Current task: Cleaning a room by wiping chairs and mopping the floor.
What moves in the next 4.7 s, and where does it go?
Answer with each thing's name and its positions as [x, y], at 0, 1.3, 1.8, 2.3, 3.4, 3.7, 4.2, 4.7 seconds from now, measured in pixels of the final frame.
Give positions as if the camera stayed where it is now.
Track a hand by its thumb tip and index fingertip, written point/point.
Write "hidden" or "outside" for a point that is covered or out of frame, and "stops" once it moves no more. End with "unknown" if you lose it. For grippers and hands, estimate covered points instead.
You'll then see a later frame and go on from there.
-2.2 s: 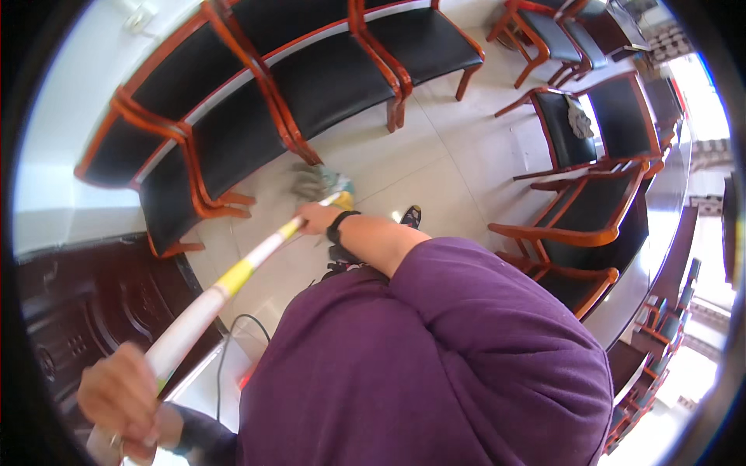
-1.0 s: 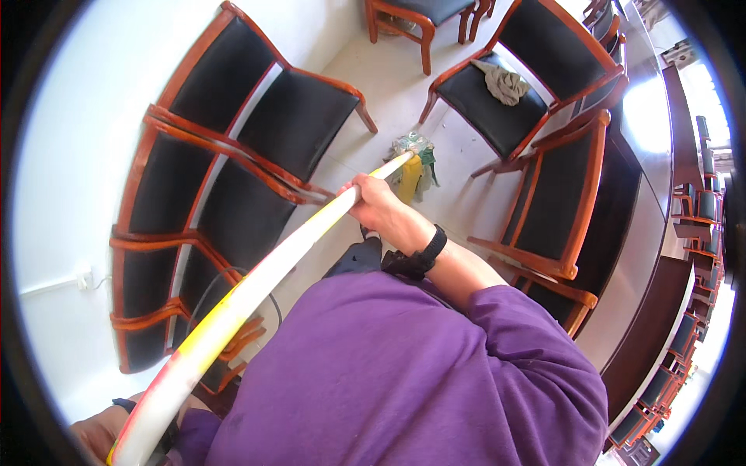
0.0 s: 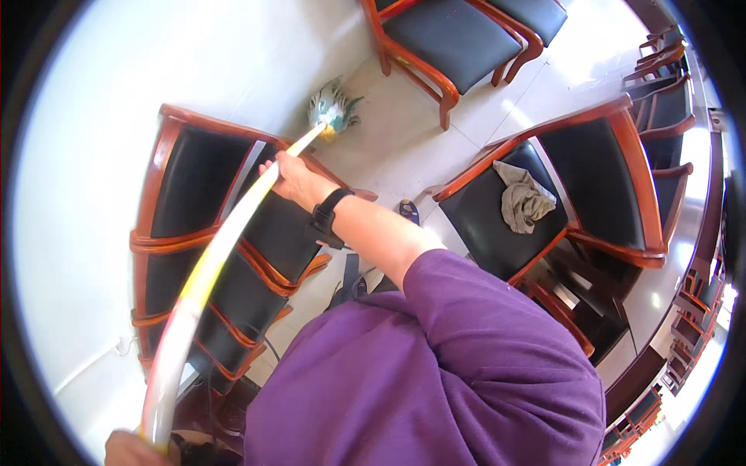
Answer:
string mop with yellow, white and red handle: [266, 181] [261, 193] [215, 162] [301, 153] [326, 185] [257, 180] [235, 118] [296, 119]
left hand: outside [73, 394]/[81, 389] [114, 439]/[120, 414] [316, 261]/[295, 242] [163, 381]/[173, 338] [131, 447]/[120, 434] [117, 354]/[110, 341] [190, 185]/[195, 205]
right hand: [279, 153]/[276, 156] [331, 172]/[334, 173] [255, 151]/[259, 155] [305, 135]/[311, 137] [373, 150]/[376, 152] [318, 143]/[326, 143] [273, 90]/[277, 93] [323, 101]/[324, 105]

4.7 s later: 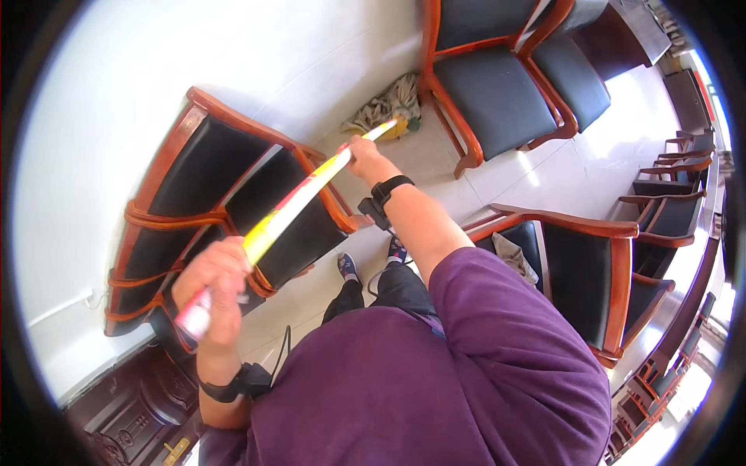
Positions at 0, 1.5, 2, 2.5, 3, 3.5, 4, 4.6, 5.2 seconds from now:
string mop with yellow, white and red handle: [326, 172] [247, 196] [284, 183] [257, 221] [262, 204] [284, 173] [285, 174] [211, 193] [260, 191]
left hand: [233, 280]/[233, 290] [138, 368]/[145, 372] [220, 259]/[222, 262] [186, 345]/[185, 338] [208, 329]/[200, 311] [208, 299]/[200, 278] [224, 278]/[214, 255] [122, 329]/[114, 321] [177, 326]/[167, 304]
right hand: [350, 138]/[350, 141] [288, 141]/[288, 145] [324, 163]/[325, 160] [274, 204]/[285, 203] [274, 203]/[279, 203] [280, 187]/[285, 186] [305, 162]/[308, 165] [240, 181]/[241, 183] [269, 185]/[271, 187]

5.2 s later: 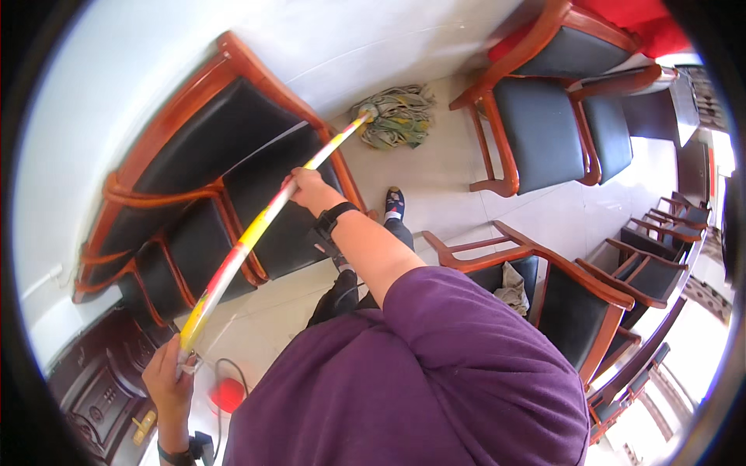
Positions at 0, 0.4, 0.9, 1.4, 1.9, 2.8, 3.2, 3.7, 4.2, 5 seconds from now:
string mop with yellow, white and red handle: [291, 186] [353, 197] [269, 216] [284, 223] [310, 275] [360, 326] [378, 314] [479, 382] [557, 431] [594, 415]
left hand: [188, 362]/[175, 340] [277, 338]/[274, 316] [155, 429]/[138, 410] [128, 414]/[114, 383] [190, 369]/[185, 355] outside [249, 413]/[248, 406] [367, 424]/[369, 416] [567, 446]/[567, 438] [665, 393]/[666, 386]
right hand: [292, 170]/[292, 172] [370, 164]/[369, 164] [289, 177]/[289, 179] [300, 178]/[303, 179] [356, 221]/[355, 221] [367, 237]/[367, 241] [404, 256]/[404, 255] [505, 303]/[504, 298] [514, 343]/[512, 343] [479, 371]/[479, 366]

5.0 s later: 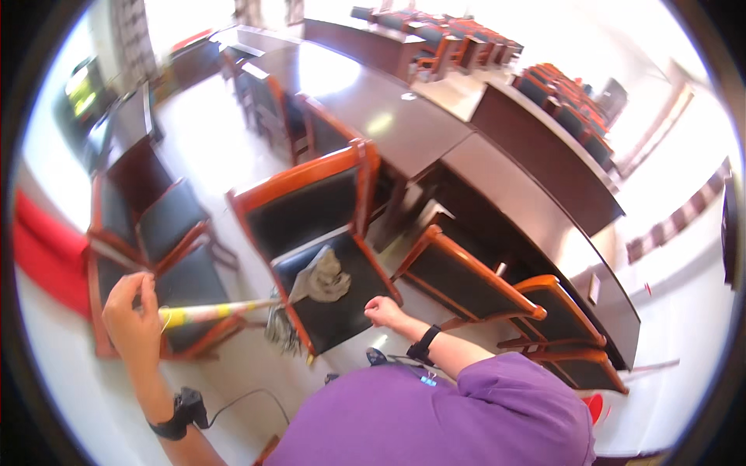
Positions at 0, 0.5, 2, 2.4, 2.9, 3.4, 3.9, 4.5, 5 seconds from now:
string mop with yellow, white and red handle: [233, 309] [230, 279] [230, 318] [196, 361] [163, 429] [169, 416] [187, 400] [215, 405] [207, 405]
left hand: [148, 277]/[149, 276] [169, 198]/[166, 205] [176, 289]/[184, 296] [88, 367]/[106, 386] unknown
right hand: [369, 312]/[369, 309] [434, 307]/[432, 301] [472, 274]/[483, 254] [475, 273]/[485, 255] [479, 269]/[488, 253] [484, 268]/[491, 254] [369, 205]/[368, 200] [347, 236]/[337, 238] [322, 239]/[325, 233]

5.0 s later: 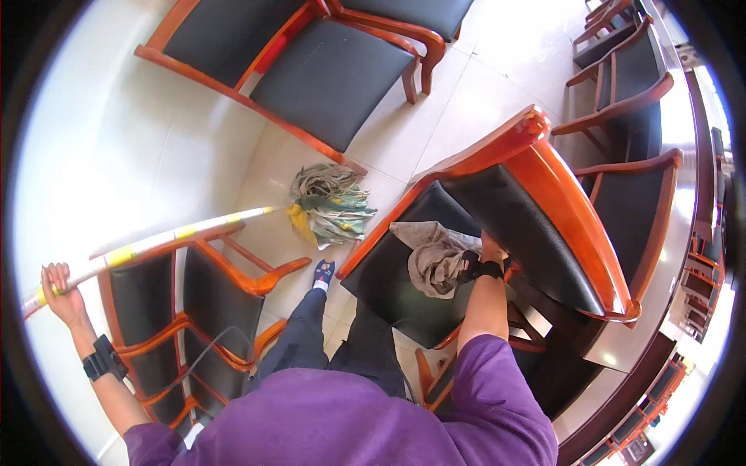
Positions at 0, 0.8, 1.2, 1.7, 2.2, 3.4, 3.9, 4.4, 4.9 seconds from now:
string mop with yellow, white and red handle: [186, 232] [184, 233] [184, 221] [215, 95] [251, 63] [267, 31] [262, 42] [282, 213] [265, 377]
wooden black-padded chair with a gray rag: [466, 227] [486, 180] [520, 166] hidden hidden [556, 3] outside stops
left hand: [47, 266]/[53, 284] [52, 273]/[60, 291] [46, 252]/[54, 271] [99, 52]/[99, 59] [141, 24]/[137, 31] outside [155, 10]/[140, 37] [172, 374]/[183, 366] [262, 439]/[276, 443]
right hand: [490, 220]/[500, 215] [500, 175]/[516, 166] [533, 145]/[547, 140] unknown

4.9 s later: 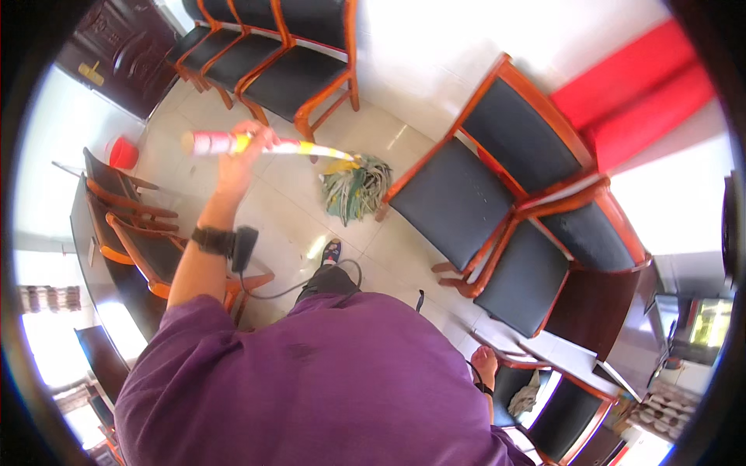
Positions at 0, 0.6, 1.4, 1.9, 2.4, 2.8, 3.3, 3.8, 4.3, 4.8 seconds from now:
string mop with yellow, white and red handle: [297, 148] [216, 119] [247, 125] [220, 58] [254, 30] [309, 56] [331, 49] [272, 82] [236, 82] [240, 40]
left hand: [265, 135]/[261, 141] [199, 178]/[197, 166] [143, 102]/[151, 95] [134, 26]/[132, 35] [132, 12]/[127, 22] [218, 21]/[218, 27] outside outside outside outside/[144, 2]
right hand: [490, 348]/[487, 348] [339, 167]/[337, 183] [314, 138]/[309, 143] [280, 97]/[280, 102] [301, 58]/[305, 62] [348, 84]/[346, 88] [354, 82]/[353, 83] [298, 140]/[302, 144] [262, 140]/[265, 145] [278, 62]/[279, 64]

